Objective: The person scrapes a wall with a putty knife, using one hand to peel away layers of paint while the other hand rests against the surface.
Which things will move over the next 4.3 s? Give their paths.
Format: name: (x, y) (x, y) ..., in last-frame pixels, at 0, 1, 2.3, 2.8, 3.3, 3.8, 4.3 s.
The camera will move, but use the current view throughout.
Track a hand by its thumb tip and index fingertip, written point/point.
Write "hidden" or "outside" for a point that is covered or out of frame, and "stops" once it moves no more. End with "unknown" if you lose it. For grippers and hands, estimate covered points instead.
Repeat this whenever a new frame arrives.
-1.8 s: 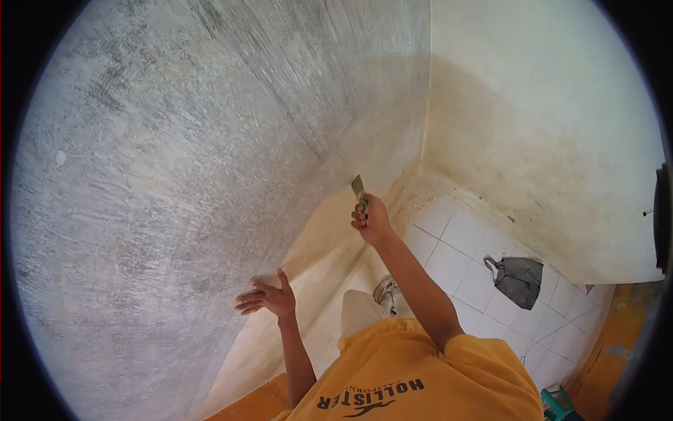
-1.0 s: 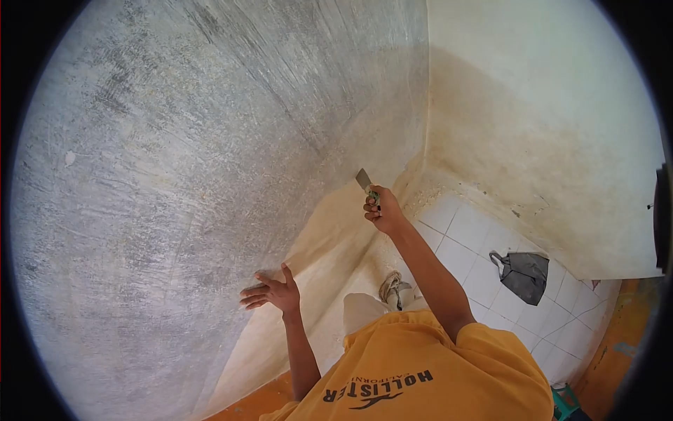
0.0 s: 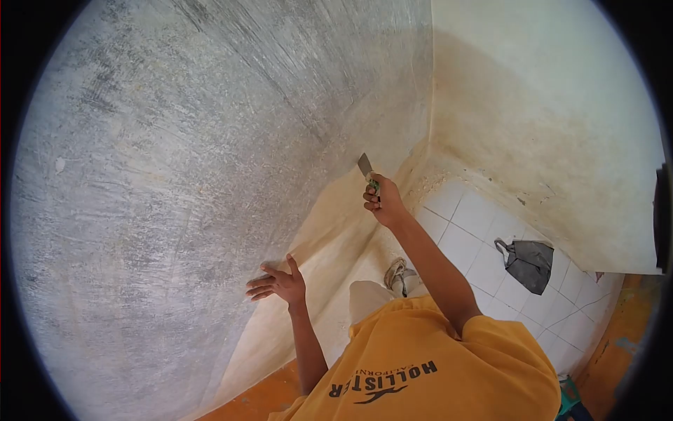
putty knife with green handle: (370, 176) (338, 208) (300, 251) stops
left hand: (290, 256)/(260, 266) (295, 284)/(266, 279) (270, 298)/(244, 300) (273, 290)/(246, 299) (274, 288)/(250, 294) (272, 289)/(244, 299) (275, 287)/(247, 302)
right hand: (373, 174)/(374, 180) (341, 218)/(341, 207) (307, 259)/(295, 248) (307, 250)/(296, 242) (304, 255)/(292, 246) (308, 254)/(299, 246) (307, 252)/(296, 242)

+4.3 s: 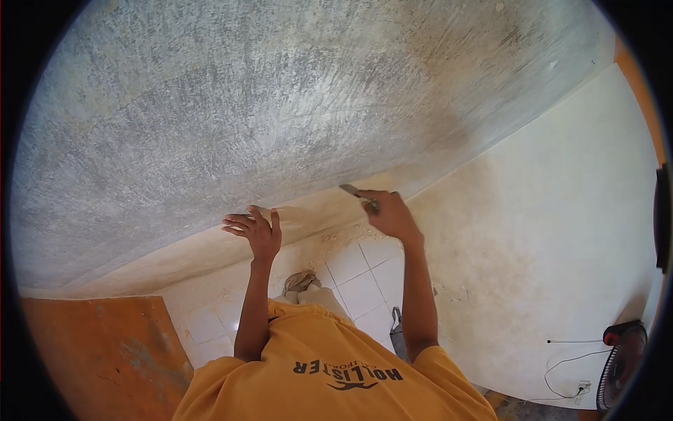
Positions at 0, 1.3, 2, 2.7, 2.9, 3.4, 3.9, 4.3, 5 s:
putty knife with green handle: (363, 198) (361, 209) (414, 253) (397, 266) (383, 256) (367, 217) (377, 196) (371, 202) (355, 203)
left hand: (275, 212)/(245, 205) (275, 209)/(244, 207) (405, 244)/(396, 238) (403, 265)/(386, 258) (390, 252)/(375, 245) (377, 220)/(356, 211) (386, 193)/(365, 191) (378, 196)/(356, 195) (359, 200)/(339, 198)
right hand: (369, 205)/(362, 191) (362, 222)/(358, 205) (416, 252)/(411, 238) (414, 272)/(403, 264) (417, 262)/(406, 254) (417, 217)/(407, 215) (416, 182)/(405, 182) (413, 179)/(401, 180) (422, 177)/(410, 178)

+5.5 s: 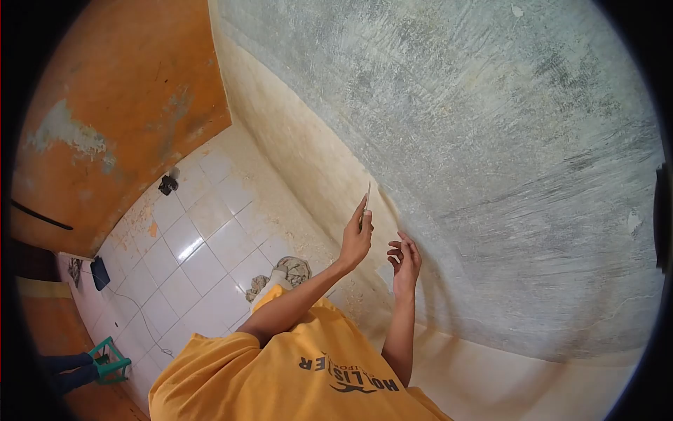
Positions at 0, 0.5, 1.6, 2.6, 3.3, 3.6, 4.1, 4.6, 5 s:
putty knife with green handle: (366, 208) (368, 201) (375, 214) (384, 247) (376, 210) (371, 194) (373, 203) (374, 211) (361, 194)
left hand: (371, 210)/(367, 194) (372, 204)/(369, 188) (379, 219)/(377, 202) (303, 229)/(310, 226) (304, 144)/(311, 145) (325, 131)/(320, 113) (341, 128)/(329, 101) stops
right hand: (404, 242)/(400, 233) (398, 249)/(394, 242) (399, 256)/(394, 248) (381, 257)/(384, 238) (371, 217)/(375, 210) (368, 200)/(373, 193) (369, 210)/(372, 206) (371, 218)/(372, 214) (357, 198)/(362, 195)

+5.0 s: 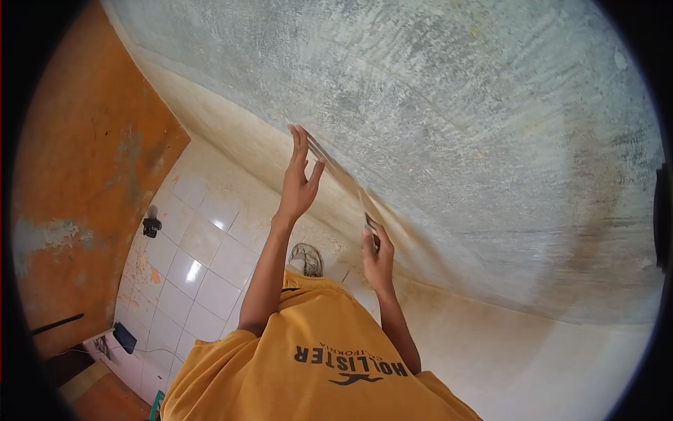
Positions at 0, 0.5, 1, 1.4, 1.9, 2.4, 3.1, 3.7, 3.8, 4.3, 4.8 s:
putty knife with green handle: (367, 222) (387, 230) (376, 223) (375, 221) (360, 217) (376, 229) (364, 217) (373, 216) (359, 208) (356, 205) (381, 228)
right hand: (366, 231)/(367, 221) (384, 240)/(384, 231) (374, 235)/(376, 225) (372, 230)/(374, 221) (359, 228)/(362, 217) (373, 237)/(374, 229) (361, 226)/(364, 215) (372, 226)/(371, 216) (360, 215)/(360, 205) (356, 214)/(360, 202) (381, 239)/(382, 224)

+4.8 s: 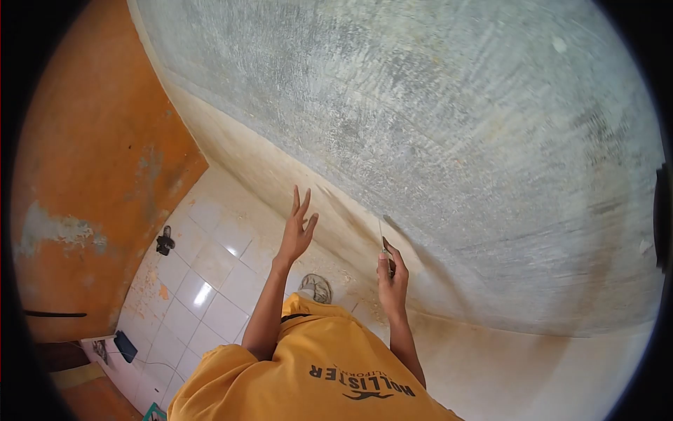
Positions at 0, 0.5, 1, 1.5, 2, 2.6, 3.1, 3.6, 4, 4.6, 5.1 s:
putty knife with green handle: (383, 245) (393, 302) (416, 330) (403, 335) (269, 276) (276, 288) (329, 301) (375, 243) (342, 217) (335, 210) (335, 214)
left hand: (316, 215)/(310, 188) (325, 286)/(322, 262) (330, 324)/(334, 303) (297, 311)/(299, 292) (211, 252)/(215, 234) (216, 246)/(222, 231) (266, 217)/(271, 192) (275, 177)/(272, 146) (276, 167)/(271, 130) (272, 174)/(276, 133) (271, 173)/(276, 133)
right hand: (382, 255)/(384, 242) (392, 306)/(393, 292) (417, 332)/(417, 319) (400, 335)/(405, 325) (261, 283)/(274, 269) (268, 296)/(283, 284) (323, 300)/(334, 289) (367, 244)/(377, 239) (336, 213)/(347, 213) (335, 211)/(338, 207) (338, 215)/(334, 213)

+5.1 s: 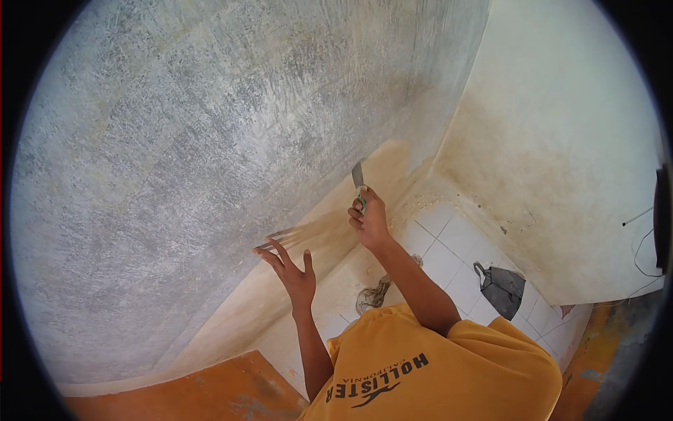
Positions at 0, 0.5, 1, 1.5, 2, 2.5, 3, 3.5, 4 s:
putty knife with green handle: (361, 191) (363, 188) (363, 191) (366, 189) (365, 187) (365, 184) (408, 143) (419, 148) (421, 149)
right hand: (363, 188)/(361, 191) (364, 188)/(362, 189) (363, 189)/(362, 193) (366, 189)/(364, 191) (367, 184)/(366, 191) (370, 181)/(368, 186) (408, 141)/(406, 146) (420, 146)/(419, 151) (421, 146)/(422, 150)

